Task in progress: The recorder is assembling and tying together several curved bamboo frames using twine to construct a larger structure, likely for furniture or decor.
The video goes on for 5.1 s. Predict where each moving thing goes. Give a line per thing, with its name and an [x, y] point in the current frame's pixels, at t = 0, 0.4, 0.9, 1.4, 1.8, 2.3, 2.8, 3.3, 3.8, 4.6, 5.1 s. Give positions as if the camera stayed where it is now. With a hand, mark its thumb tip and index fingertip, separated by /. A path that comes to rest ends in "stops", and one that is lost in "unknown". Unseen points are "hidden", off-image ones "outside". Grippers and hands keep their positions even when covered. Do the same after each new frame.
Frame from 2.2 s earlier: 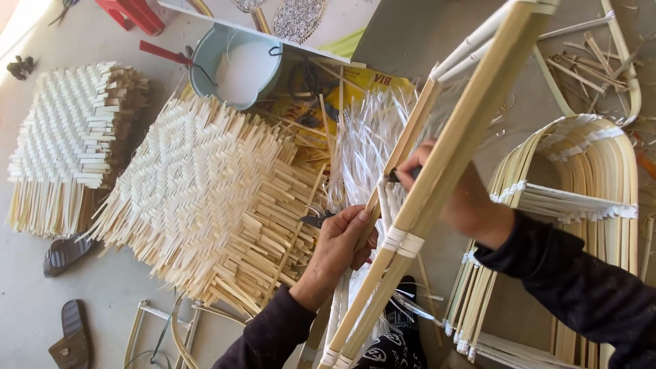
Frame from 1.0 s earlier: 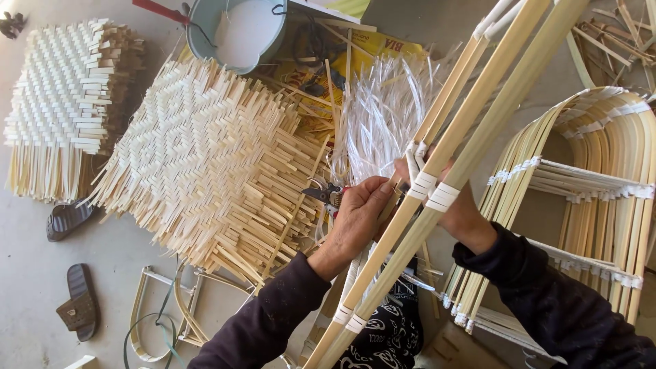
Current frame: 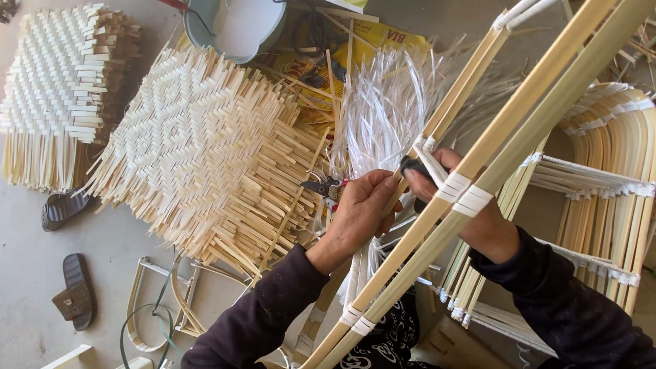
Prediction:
arched bamboo frame with white rungs: [446, 179] [435, 167] [427, 156] [379, 163] [465, 170] [455, 179] [343, 133] [310, 148] [306, 144] [413, 187] [476, 149]
dark work glove: [415, 169] [406, 190] [406, 199] [406, 208] [473, 158] [459, 141] [505, 155] [454, 175] [406, 178] [360, 172] [360, 172]
left hand: [391, 181]/[403, 188] [386, 177]/[398, 190] [368, 166]/[390, 178] [371, 177]/[387, 176] [388, 171]/[401, 163] [398, 188]/[416, 184] [349, 155]/[367, 150] [325, 134]/[340, 126] [335, 140]/[350, 134] [441, 197]/[463, 201] [503, 202]/[504, 201]
right hand: [409, 177]/[416, 174] [411, 172]/[421, 177] [405, 173]/[411, 170] [386, 213]/[389, 218] [459, 159]/[458, 139] [448, 145]/[444, 125] [510, 109]/[485, 117] [439, 142]/[425, 146] [403, 161]/[399, 143] [603, 122]/[558, 121] outside

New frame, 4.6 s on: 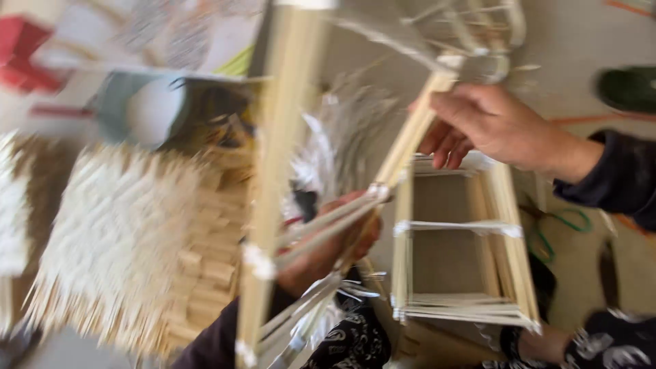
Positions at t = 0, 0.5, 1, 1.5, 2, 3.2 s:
arched bamboo frame with white rungs: [328, 205] [366, 152] [520, 234] [509, 236] [514, 248] [500, 196]
wooden-handled knife: [609, 275] [609, 275] [613, 264] [605, 277] [575, 252] [621, 249]
left hand: [354, 204]/[379, 199] [412, 187]/[419, 183] [498, 206]/[505, 208] [482, 199]/[491, 199] [484, 204]/[492, 204] [496, 207]/[509, 204]
right hand: [446, 95]/[422, 104] [652, 264]/[646, 263] [609, 242]/[607, 222] [561, 214]/[524, 185] [554, 211]/[521, 179] [576, 195]/[540, 173]

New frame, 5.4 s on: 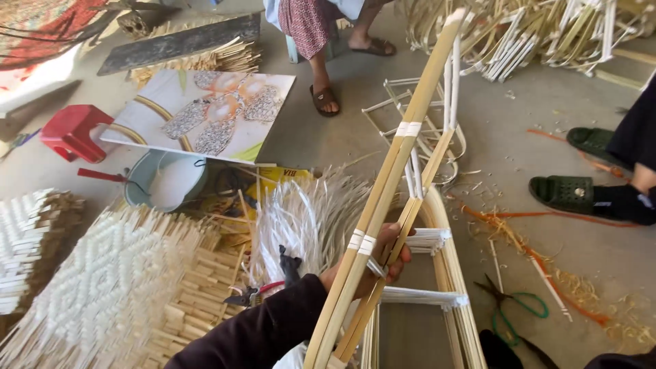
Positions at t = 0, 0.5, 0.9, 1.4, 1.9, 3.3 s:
arched bamboo frame with white rungs: [390, 200] [380, 218] [432, 213] [431, 293] [427, 295] [423, 317]
stack of arched bamboo frames: [420, 287] [420, 287] [420, 287] [420, 287] [420, 287] [425, 318]
left hand: [392, 224]/[405, 237] [408, 231]/[416, 240] [388, 215]/[415, 231] [382, 249]/[382, 224] [383, 257]/[381, 230] [372, 270]/[376, 283]

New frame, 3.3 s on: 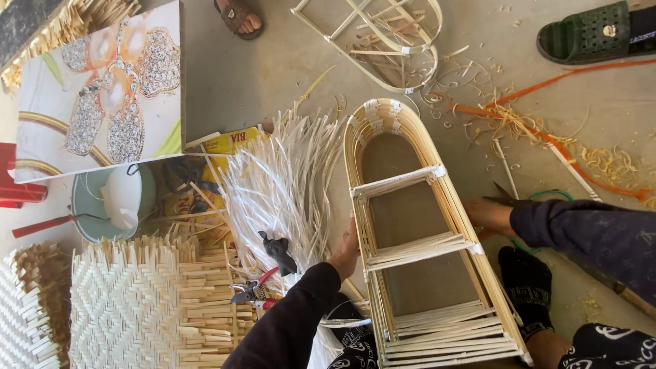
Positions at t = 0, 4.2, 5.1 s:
stack of arched bamboo frames: [420, 241] [397, 212] [436, 212]
right hand: [453, 202]/[449, 209] [486, 228]/[476, 210] [503, 223]/[511, 203]

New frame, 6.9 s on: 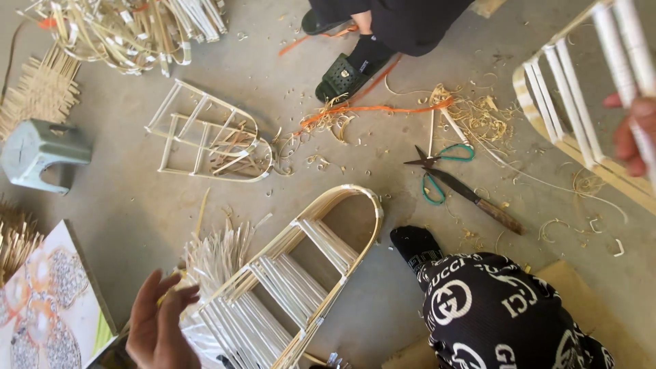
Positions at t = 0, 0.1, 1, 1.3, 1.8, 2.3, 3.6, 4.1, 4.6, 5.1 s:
arched bamboo frame with white rungs: [594, 97] [572, 105] [72, 278] [117, 287] [306, 277] [319, 275] [333, 279] [338, 278] [334, 265] [354, 274]
stack of arched bamboo frames: [287, 285] [287, 285] [287, 285] [287, 285] [287, 285] [287, 285] [331, 283] [338, 285] [340, 267] [360, 279]
left hand: [172, 298]/[158, 277] [181, 289]/[163, 264] [111, 268]/[118, 242] [124, 344]/[156, 291] [204, 363]/[226, 337] [262, 355]/[248, 347] [263, 340]/[259, 330] [271, 341]/[267, 337] [220, 326]/[241, 323] [275, 335]/[285, 333]

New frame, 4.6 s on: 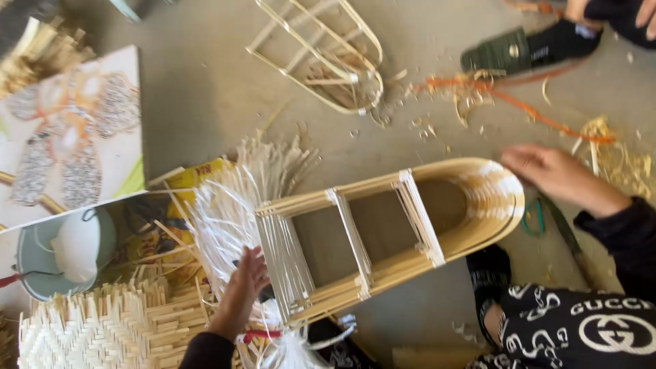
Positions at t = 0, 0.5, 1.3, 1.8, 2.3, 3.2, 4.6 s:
arched bamboo frame with white rungs: [381, 234] [385, 248] [390, 246] [387, 247] [374, 251] stops
stack of arched bamboo frames: [384, 238] [388, 254] [390, 252] [389, 254] [354, 256] [351, 248] [356, 251]
left hand: [248, 251]/[260, 253] [273, 273]/[282, 274] [273, 275]/[284, 278] [267, 263]/[280, 262] [355, 234]/[360, 224] [379, 244]/[386, 236] [389, 248]/[391, 241]
right hand: [508, 163]/[502, 159] [488, 183]/[465, 180] [473, 171]/[451, 169] [466, 183]/[452, 176] [459, 205]/[447, 194] [455, 235]/[447, 211] [469, 241]/[468, 212]

